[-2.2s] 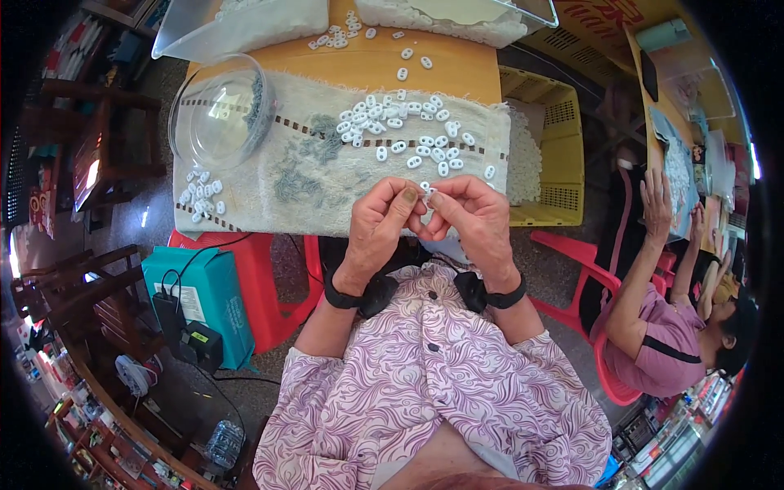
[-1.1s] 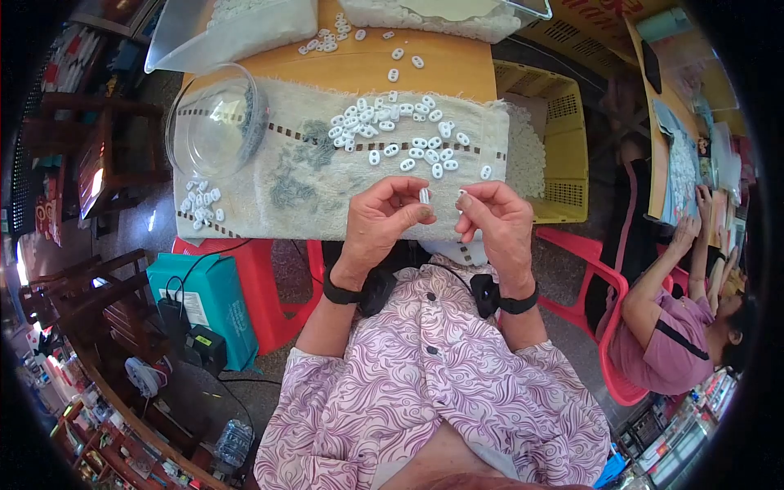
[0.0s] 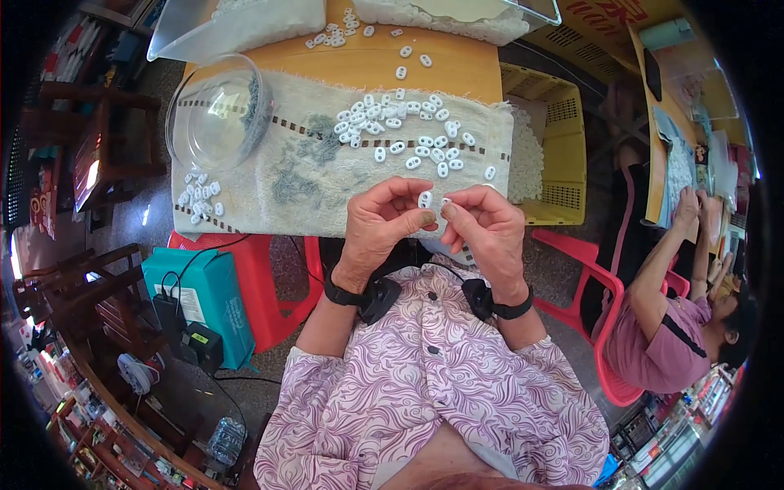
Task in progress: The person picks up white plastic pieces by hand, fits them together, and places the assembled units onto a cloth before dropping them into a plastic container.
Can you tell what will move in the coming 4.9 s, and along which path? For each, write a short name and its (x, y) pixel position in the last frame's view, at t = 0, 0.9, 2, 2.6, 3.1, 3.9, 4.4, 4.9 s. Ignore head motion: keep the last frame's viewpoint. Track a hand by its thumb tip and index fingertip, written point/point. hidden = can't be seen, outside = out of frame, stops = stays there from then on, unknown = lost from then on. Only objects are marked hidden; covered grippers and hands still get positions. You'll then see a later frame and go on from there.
white oval two-hole plastic shell: (427, 202) (429, 206) (424, 210) (426, 217) (428, 219) (406, 188) outside hidden
small white plastic insert: (446, 202) (438, 204) (433, 210) (433, 216) (434, 218) hidden hidden hidden

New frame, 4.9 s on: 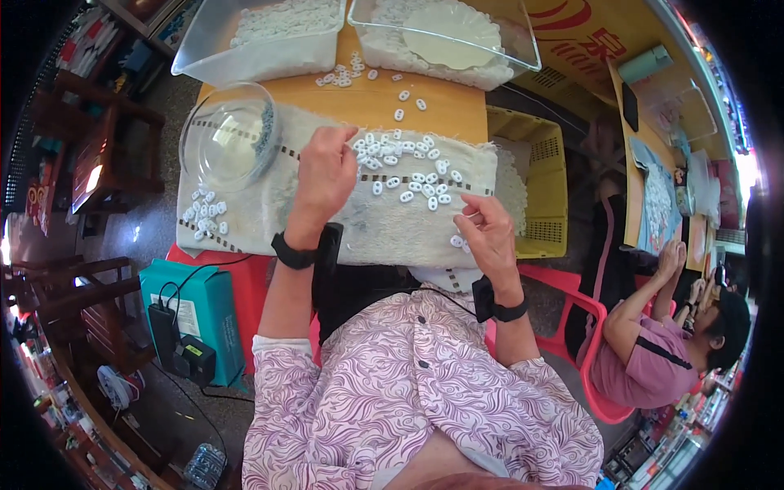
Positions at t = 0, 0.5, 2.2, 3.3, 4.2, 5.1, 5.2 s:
pile of white oval plastic shells: (402, 159) (402, 159) (422, 183) (416, 188) stops
left hand: (346, 150)/(350, 130) (353, 176)/(359, 150) (399, 159)/(409, 145) (393, 145)/(398, 135) (391, 139)/(388, 132) (340, 96)/(338, 80) (340, 96)/(337, 80)
right hand: (458, 220)/(463, 201) (448, 220)/(456, 195) (444, 164)/(432, 142) (430, 133)/(421, 131) (429, 158)/(426, 151) (422, 128)/(427, 109) (419, 127)/(427, 108)

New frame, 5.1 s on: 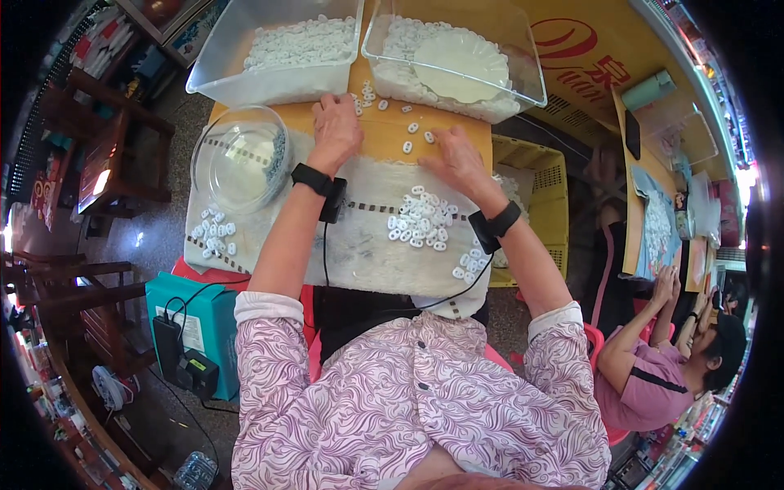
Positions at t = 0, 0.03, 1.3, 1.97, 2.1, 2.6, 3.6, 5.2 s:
handful of white plastic pieces: (363, 99) (363, 99) (395, 116) (401, 126) (405, 127) (411, 126) (421, 201) hidden
few white oval plastic shells: hidden hidden hidden (356, 102) (356, 102) (356, 102) (356, 102) (373, 120)
left hand: (351, 123)/(349, 106) (351, 123)/(348, 106) (389, 133)/(378, 103) (390, 130)/(394, 115) (394, 134)/(397, 119) (404, 131)/(402, 123) (414, 210)/(407, 206) (366, 123)/(362, 121)
right hand: (429, 159)/(435, 139) (427, 158)/(435, 139) (403, 147)/(411, 111) (408, 137)/(407, 117) (407, 138)/(409, 118) (408, 137)/(411, 126) (434, 217)/(428, 198) (432, 137)/(428, 135)

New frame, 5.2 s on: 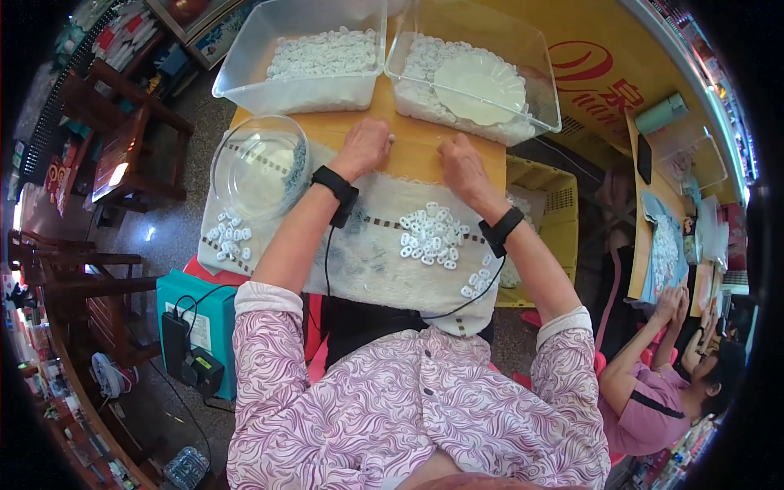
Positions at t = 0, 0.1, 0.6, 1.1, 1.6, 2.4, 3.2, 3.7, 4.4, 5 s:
few white oval plastic shells: (391, 137) (392, 141) (394, 150) (399, 157) (429, 220) hidden hidden hidden hidden hidden
small white plastic insert: hidden hidden hidden hidden (380, 169) (384, 171) (432, 228) (421, 255) (414, 265) (394, 282)
left hand: (384, 140)/(380, 137) (386, 141)/(381, 139) (391, 154)/(388, 150) (402, 163)/(395, 168) (428, 227)/(426, 221) (379, 168)/(372, 162) (429, 230)/(430, 222) (417, 257)/(419, 254) (404, 263)/(406, 258) (384, 278)/(390, 272)
right hand: (448, 157)/(444, 155) (452, 159)/(447, 156) (447, 218)/(445, 212) (452, 230)/(451, 222) (458, 248)/(460, 241) (488, 268)/(483, 263) (350, 424)/(323, 396) (331, 480)/(304, 458) (351, 481)/(331, 460) (412, 295)/(413, 286)

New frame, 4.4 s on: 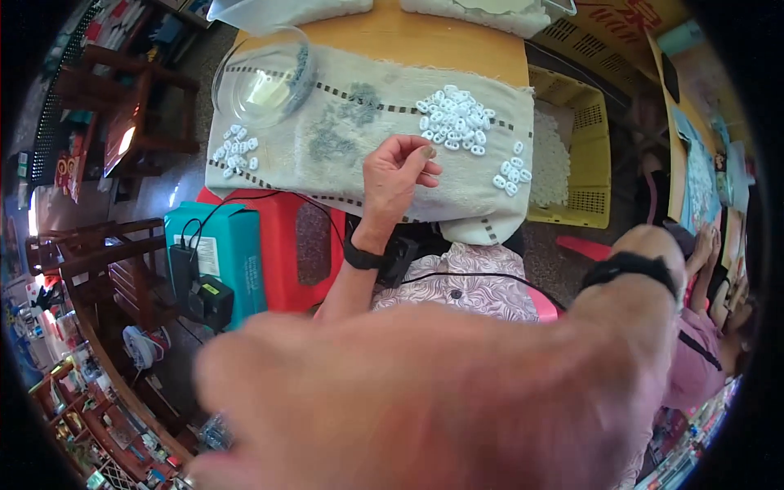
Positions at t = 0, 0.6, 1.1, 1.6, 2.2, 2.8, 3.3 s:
small white plastic insert: (432, 148) (411, 167) (426, 171) (419, 171) (404, 167) (407, 159) (414, 155)
left hand: (422, 151)/(424, 146) (401, 167)/(407, 162) (420, 179)/(424, 173) (414, 174)/(420, 175) (401, 169)/(405, 173) (370, 134)/(362, 117) (357, 149)/(353, 144)
right hand: (349, 412)/(318, 376) (435, 183)/(435, 174) (436, 176)/(433, 175) (432, 173)/(429, 174) (418, 167)/(416, 166) (419, 166)/(417, 164) (424, 163)/(422, 161)

